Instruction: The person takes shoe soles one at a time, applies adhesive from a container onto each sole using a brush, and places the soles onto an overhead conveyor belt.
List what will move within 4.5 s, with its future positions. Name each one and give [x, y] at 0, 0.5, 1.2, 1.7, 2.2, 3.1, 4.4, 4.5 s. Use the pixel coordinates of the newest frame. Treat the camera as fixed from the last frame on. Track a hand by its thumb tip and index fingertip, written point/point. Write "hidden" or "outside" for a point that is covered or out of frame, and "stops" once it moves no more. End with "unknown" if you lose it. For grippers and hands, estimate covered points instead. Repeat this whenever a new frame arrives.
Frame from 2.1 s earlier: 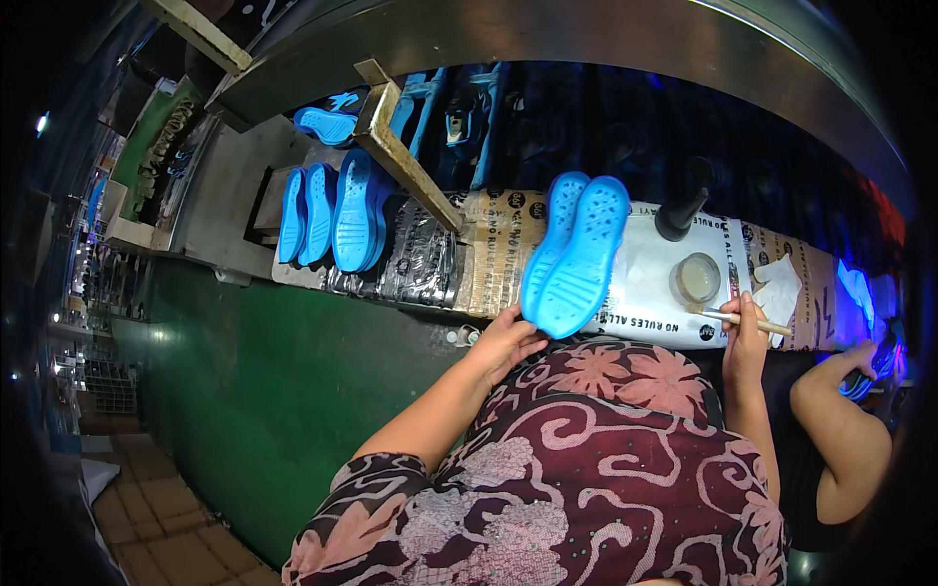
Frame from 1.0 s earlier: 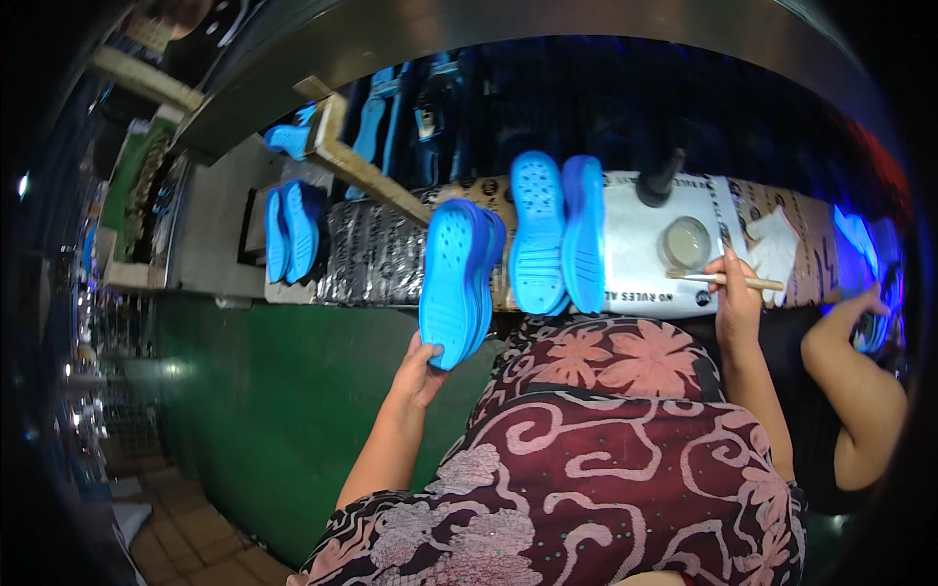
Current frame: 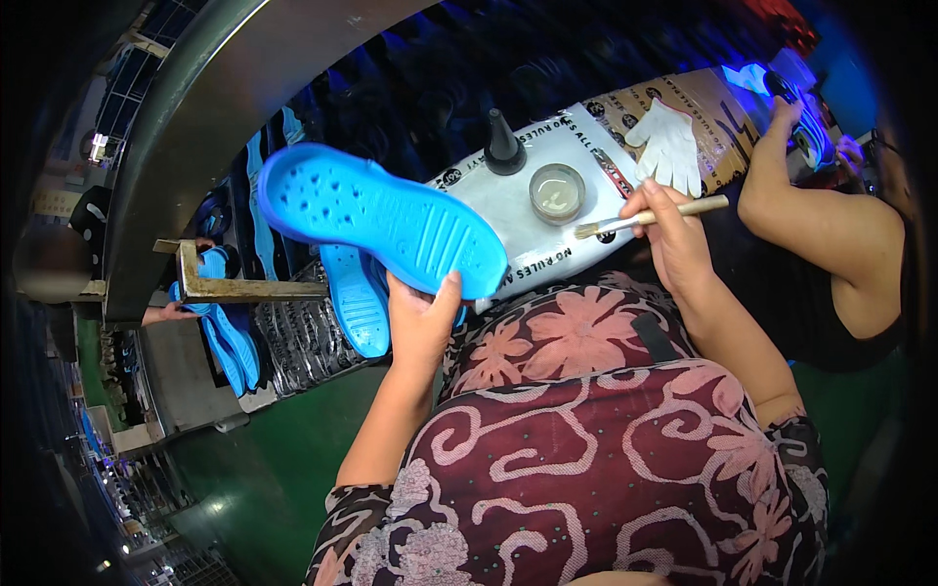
wooden-handled glue brush: [652, 217] [618, 221] [561, 205] [574, 223] [579, 229] hidden [623, 212] [624, 212]
blue shoe sole: [384, 220] [388, 182] [386, 202] [381, 206] [402, 224] [448, 274] [445, 261] [441, 253]
left hand: [455, 273]/[420, 243] [479, 262]/[452, 234] [490, 267]/[464, 241] [490, 267]/[458, 240] [495, 271]/[480, 248] [492, 265]/[478, 247] stops
right hand: [648, 181]/[625, 210] [583, 196]/[580, 226] [511, 205]/[541, 232] [519, 225]/[545, 238] [526, 228]/[551, 240] [526, 263]/[545, 268] [527, 220]/[550, 233] [531, 217]/[553, 230]

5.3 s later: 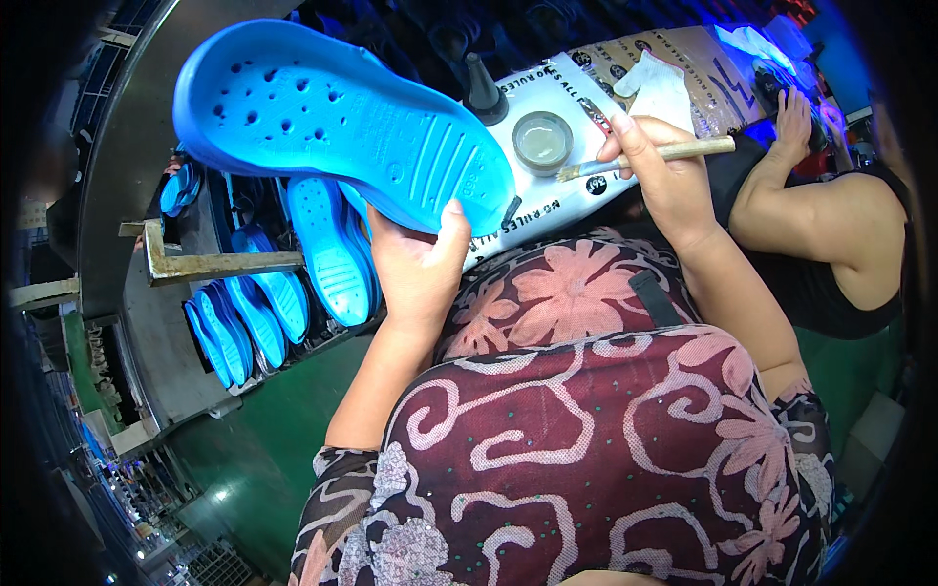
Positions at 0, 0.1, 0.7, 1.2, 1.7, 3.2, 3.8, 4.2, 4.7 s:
wooden-handled glue brush: [646, 158] [656, 159] [679, 161] [798, 190] [784, 179] [624, 154] [613, 188] [608, 194] [585, 214]
blue shoe sole: [349, 132] [358, 141] [410, 141] hidden hidden hidden hidden hidden hidden
blue shoe sole: [356, 202] [356, 202] [356, 202] hidden hidden [324, 141] [353, 100] [356, 110] [326, 119]
left hand: [458, 202]/[402, 166] [446, 200]/[401, 165] [433, 184]/[435, 167] unknown
right hand: [616, 124]/[605, 154] [630, 120]/[616, 151] [662, 123]/[643, 155] [770, 158]/[749, 181] [778, 149]/[761, 169] [580, 122]/[575, 165] [554, 168]/[568, 192] [552, 177]/[569, 192] [534, 201]/[549, 206]

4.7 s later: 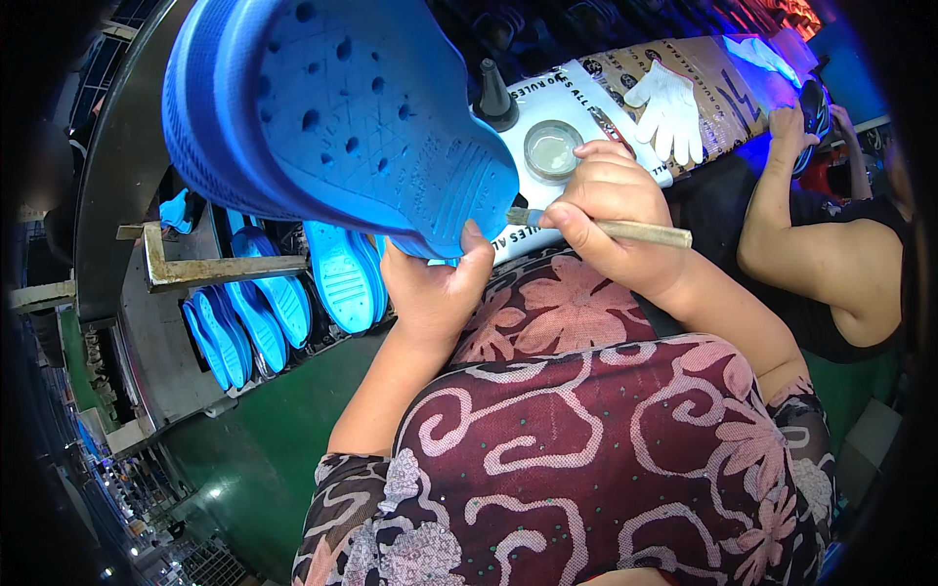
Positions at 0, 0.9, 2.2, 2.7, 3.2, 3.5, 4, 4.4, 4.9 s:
wooden-handled glue brush: [601, 227] [621, 208] [791, 209] [773, 202] [682, 168] [632, 140] [609, 137] [629, 136] [634, 191]
blue shoe sole: hidden hidden [639, 236] [639, 236] [400, 215] [393, 224] [398, 217] [412, 209] [347, 123]
right hand: [554, 214]/[565, 218] [579, 190]/[579, 207] [769, 169]/[755, 184] [767, 174]/[751, 189] [673, 137]/[655, 160] [605, 125]/[607, 140] [586, 128]/[593, 140] [600, 124]/[601, 135] [602, 162]/[589, 184]

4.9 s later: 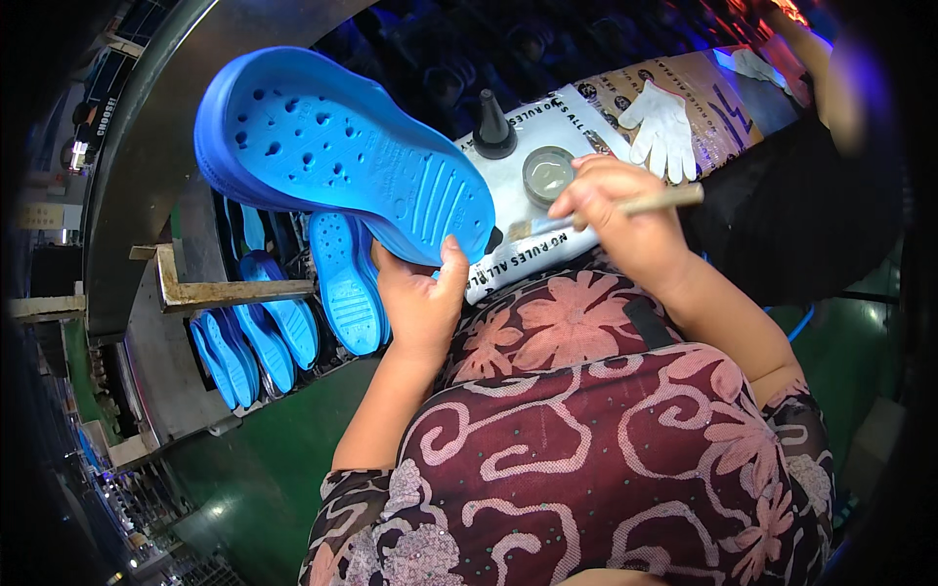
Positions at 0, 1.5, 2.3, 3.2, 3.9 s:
wooden-handled glue brush: [608, 212] [594, 215] [577, 227] [577, 207] [648, 188]
blue shoe sole: [349, 158] [348, 165] [310, 195] [300, 308] [395, 196]
left hand: [451, 240]/[410, 212] [456, 233]/[407, 202] [471, 239]/[431, 215] [470, 249]/[467, 227] [441, 230]/[426, 202]
right hand: [575, 187]/[567, 208] [542, 203]/[560, 217] [523, 224]/[544, 233] [526, 198]/[541, 214] [644, 146]/[620, 181]

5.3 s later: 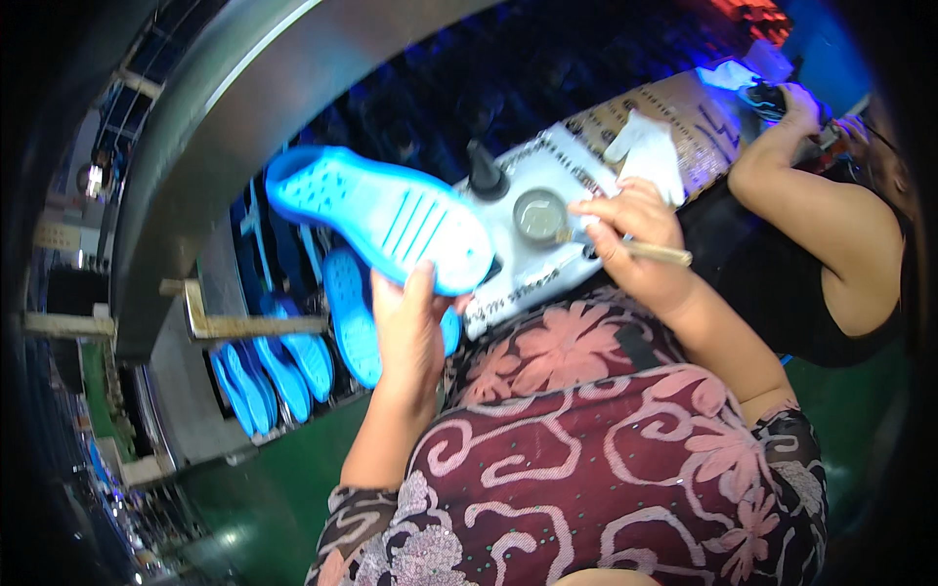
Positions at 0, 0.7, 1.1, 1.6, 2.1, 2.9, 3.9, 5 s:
wooden-handled glue brush: [626, 246] [560, 297] [596, 253] [683, 223] [738, 203] [623, 235] [572, 269] [568, 287]
blue shoe sole: [384, 220] [434, 211] [418, 210] [814, 26] hidden hidden hidden hidden
blue shoe sole: [352, 315] [352, 315] [352, 315] hidden hidden [351, 305] [372, 211] [352, 227]
left hand: [427, 261]/[418, 236] [459, 242]/[459, 237] [443, 244]/[448, 225] [798, 63]/[744, 41] [734, 16]/outside [349, 341]/[357, 328] [456, 297]/[433, 270] [460, 297]/[442, 281]
right hand: [591, 230]/[582, 215] [541, 284]/[493, 258] [565, 233]/[542, 201] [697, 194]/[712, 209] [725, 180]/[721, 194] [604, 212]/[598, 234] [531, 258]/[546, 267] [529, 275]/[544, 285]

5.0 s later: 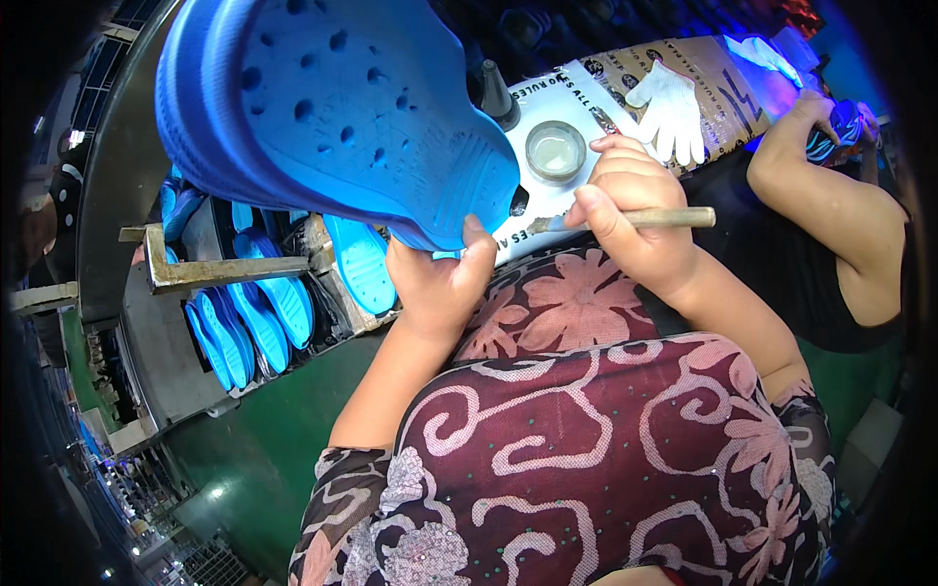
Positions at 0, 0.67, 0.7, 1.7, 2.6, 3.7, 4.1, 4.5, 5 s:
wooden-handled glue brush: [620, 220] [710, 169] [718, 171] [757, 177] [654, 202] [617, 221] [613, 229] [616, 231] [638, 210]
blue shoe sole: [340, 125] [306, 8] outside hidden hidden hidden hidden hidden hidden
blue shoe sole: [430, 240] [430, 240] [430, 240] [430, 240] [409, 216] [364, 99] [368, 97] [339, 108] [329, 123]
left hand: [474, 222]/[454, 199] [403, 163]/[343, 98] [418, 166]/[370, 90] [456, 149]/[434, 111] [406, 254]/[415, 246] [484, 209]/[453, 174] [488, 211]/[463, 179] [488, 209]/[477, 185] [478, 208]/[464, 179]
right hand: [575, 198]/[587, 214] [664, 132]/[667, 156] [673, 136]/[676, 162] [748, 145]/[732, 165] [642, 167]/[630, 199] [572, 213]/[585, 213] [569, 223]/[583, 220] [571, 223]/[584, 224] [599, 193]/[604, 212]

